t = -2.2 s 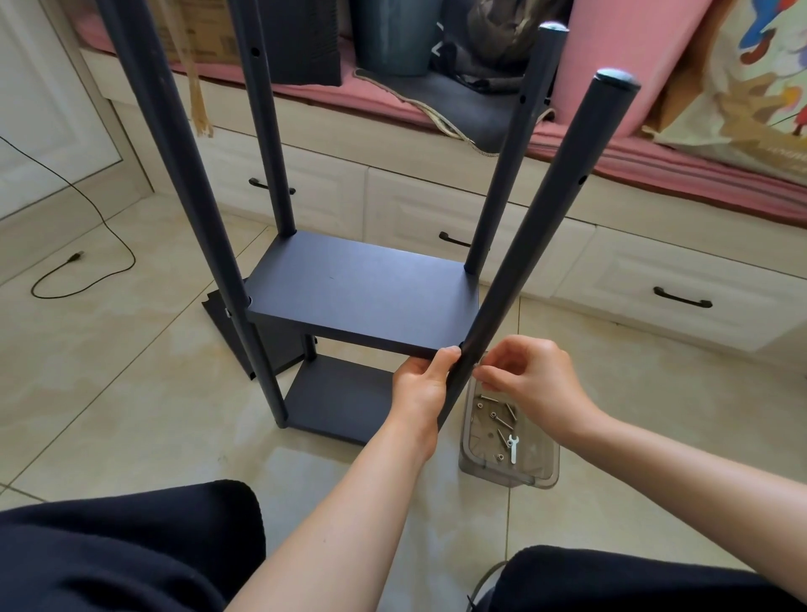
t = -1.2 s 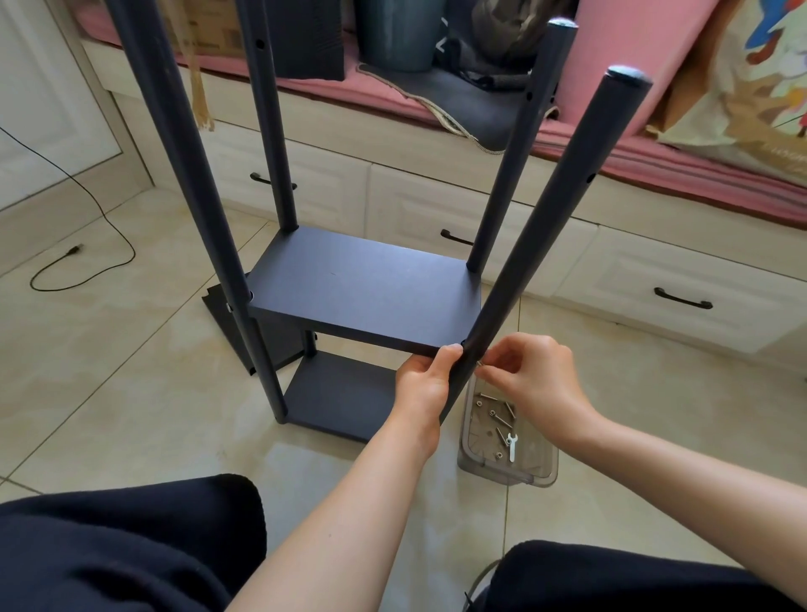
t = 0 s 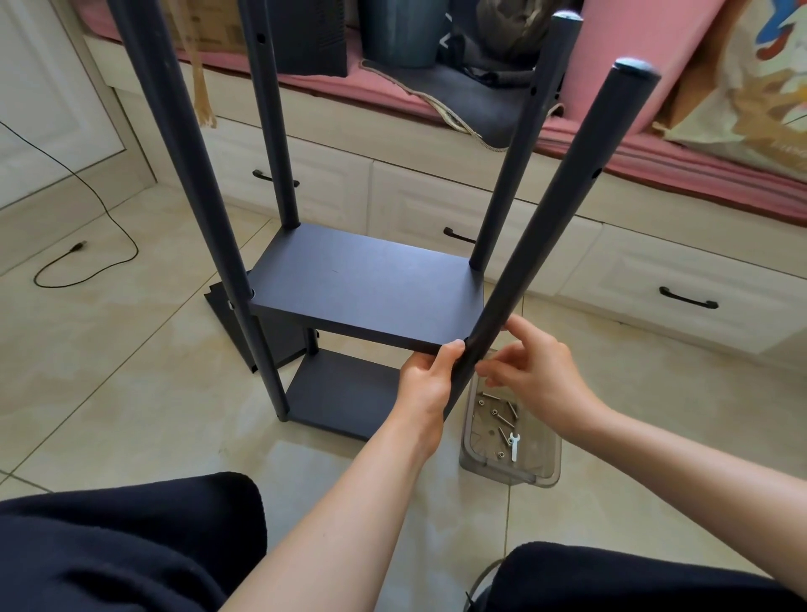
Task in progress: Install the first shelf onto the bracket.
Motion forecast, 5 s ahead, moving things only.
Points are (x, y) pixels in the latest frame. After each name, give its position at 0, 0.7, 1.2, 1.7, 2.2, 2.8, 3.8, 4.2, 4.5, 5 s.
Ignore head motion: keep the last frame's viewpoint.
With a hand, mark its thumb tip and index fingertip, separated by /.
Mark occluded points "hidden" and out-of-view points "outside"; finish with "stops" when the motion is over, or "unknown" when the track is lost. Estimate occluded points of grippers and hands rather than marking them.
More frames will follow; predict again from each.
left hand: (459, 339)/(472, 351) (460, 338)/(469, 347) (459, 338)/(470, 347) (459, 341)/(466, 347) (457, 339)/(460, 358) (473, 369)/(454, 301) (482, 357)/(451, 315) (481, 356)/(457, 310) (484, 353)/(457, 311) (476, 352)/(448, 335)
right hand: (477, 365)/(477, 330) (481, 366)/(479, 330) (478, 368)/(474, 328) (474, 362)/(471, 325) (475, 360)/(464, 324) (508, 355)/(480, 314) (482, 313)/(476, 327) (476, 327)/(466, 330) (488, 318)/(479, 336) (517, 397)/(513, 403)

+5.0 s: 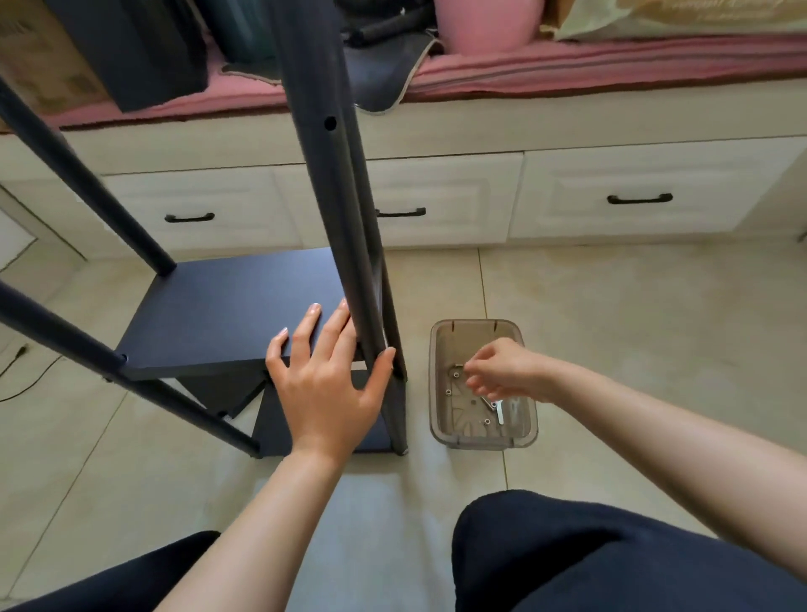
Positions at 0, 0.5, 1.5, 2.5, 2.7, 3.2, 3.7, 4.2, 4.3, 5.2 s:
dark four-post shelf rack: (250, 313) (271, 309) (259, 309) (194, 318) (171, 317) (62, 340) outside (20, 459) (35, 472) (78, 492)
left hand: (380, 343)/(355, 332) (377, 342)/(356, 327) (383, 341)/(363, 325) (335, 340)/(312, 302) (290, 326)/(276, 303) (140, 310)/(114, 310) outside outside/(1, 425) (4, 449)/(18, 446) (68, 495)/(76, 524)
right hand: (466, 367)/(466, 373) (454, 397)/(453, 390) (452, 375)/(452, 371) (349, 341)/(344, 355) (314, 325)/(312, 344) (242, 350)/(244, 365) (155, 351)/(164, 356) (133, 364)/(139, 364) (133, 375)/(140, 376) (149, 408)/(164, 410)

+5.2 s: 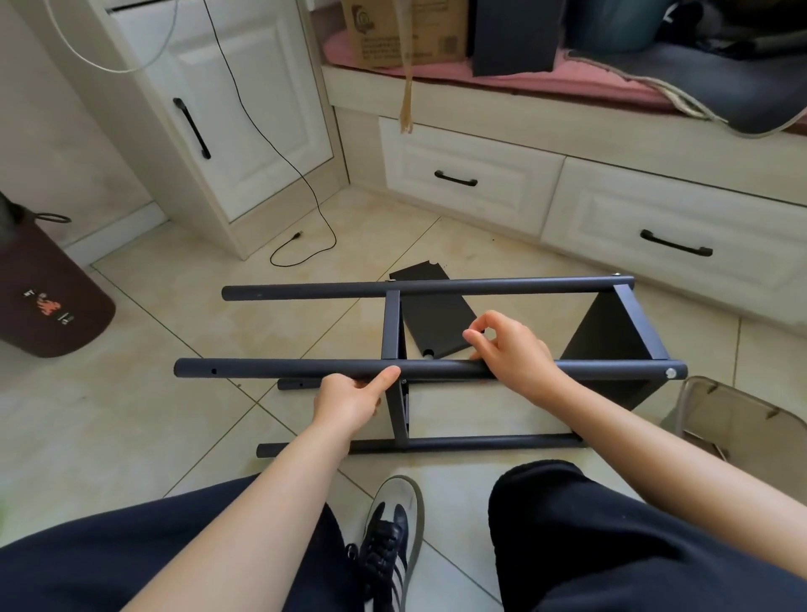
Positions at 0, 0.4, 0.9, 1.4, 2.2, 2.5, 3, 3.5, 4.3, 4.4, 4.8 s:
dark four-post shelf rack: (396, 366) (397, 364) (397, 358) (397, 347) stops
left hand: (393, 364)/(382, 387) (400, 373)/(348, 336) (398, 377)/(407, 343) (398, 389)/(406, 348) stops
right hand: (465, 329)/(469, 336) (463, 336)/(472, 345) (453, 346)/(463, 356) (409, 351)/(404, 356) (403, 361)/(396, 362) (401, 371)/(396, 368) (396, 376)/(396, 378) (391, 370)/(400, 373) stops

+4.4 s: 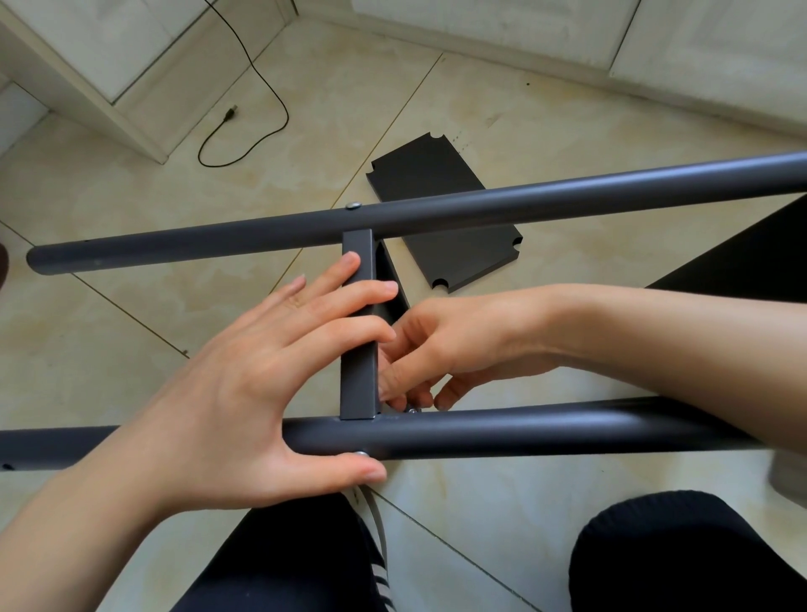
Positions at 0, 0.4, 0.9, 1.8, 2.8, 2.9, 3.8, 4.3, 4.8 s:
right hand: (371, 399)/(389, 415) (373, 396)/(394, 415) (374, 400)/(392, 416) (371, 393)/(392, 415) (374, 390)/(398, 416) (374, 389)/(399, 407) (372, 393)/(398, 419) (373, 393)/(412, 404) (379, 392)/(378, 404)

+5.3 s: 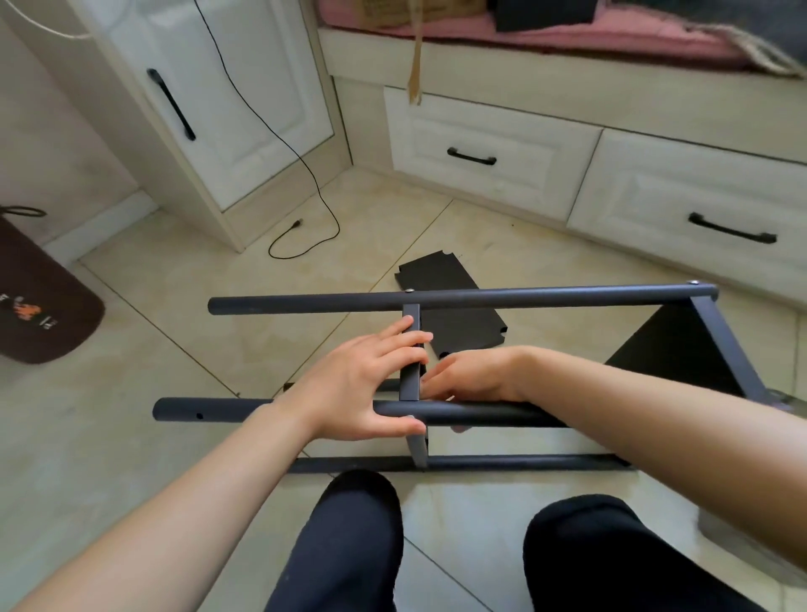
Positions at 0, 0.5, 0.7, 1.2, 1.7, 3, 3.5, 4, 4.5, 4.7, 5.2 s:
dark four-post shelf rack: (415, 379) (420, 377) (421, 370) (417, 373) (418, 368) (487, 257) (573, 276) (587, 286) (623, 290) (614, 285) (621, 286)
left hand: (426, 422)/(429, 358) (425, 415)/(421, 352) (394, 419)/(391, 386) (372, 418)/(369, 426) (380, 378)/(368, 391) (725, 245)/(686, 207) outside outside (790, 201)/outside (635, 115)/outside (575, 215)/(552, 145)
right hand: (418, 400)/(419, 412) (425, 383)/(436, 404) (448, 386)/(434, 392) (495, 417)/(460, 399) (506, 394)/(466, 382) (702, 386)/(703, 357) outside outside outside outside outside

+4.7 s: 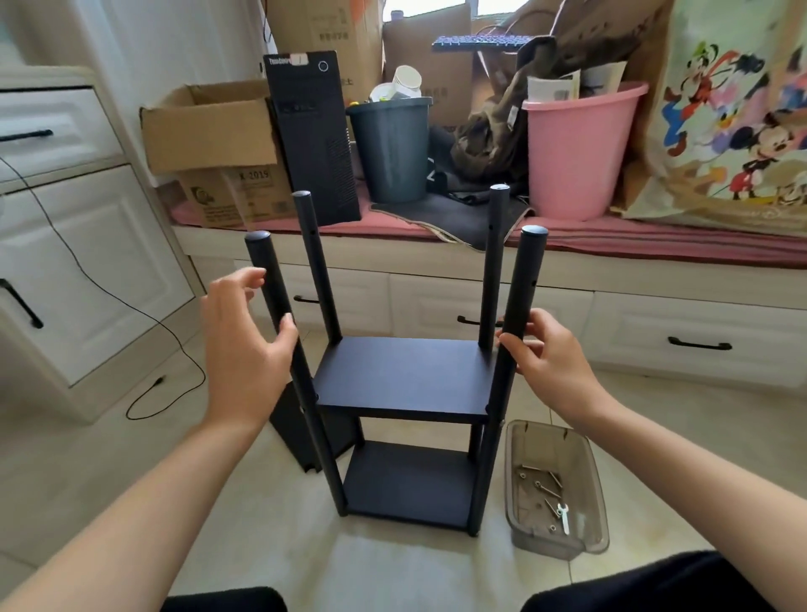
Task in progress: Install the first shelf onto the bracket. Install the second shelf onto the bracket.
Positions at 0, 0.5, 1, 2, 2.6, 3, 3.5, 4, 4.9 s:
dark four-post shelf rack: (403, 376) (408, 376) (423, 374) (457, 375) stops
black shelf panel with notched corners: (311, 427) (311, 427) (311, 427) (311, 427) (311, 427) (311, 427) (309, 422) (298, 432) (228, 426)
left hand: (290, 315)/(262, 273) (306, 351)/(291, 317) (318, 346)/(315, 323) (296, 371)/(300, 355) (251, 453)/(254, 443) (268, 483)/(271, 477) (299, 473)/(291, 468) (277, 466)/(268, 470) (170, 432)/(189, 435)
right hand: (502, 334)/(502, 319) (506, 331)/(510, 319) (525, 325)/(527, 308) (454, 394)/(454, 388) (290, 450)/(290, 446) (315, 450)/(329, 441) (338, 446)/(356, 437) (317, 464)/(325, 468) (242, 424)/(252, 427)

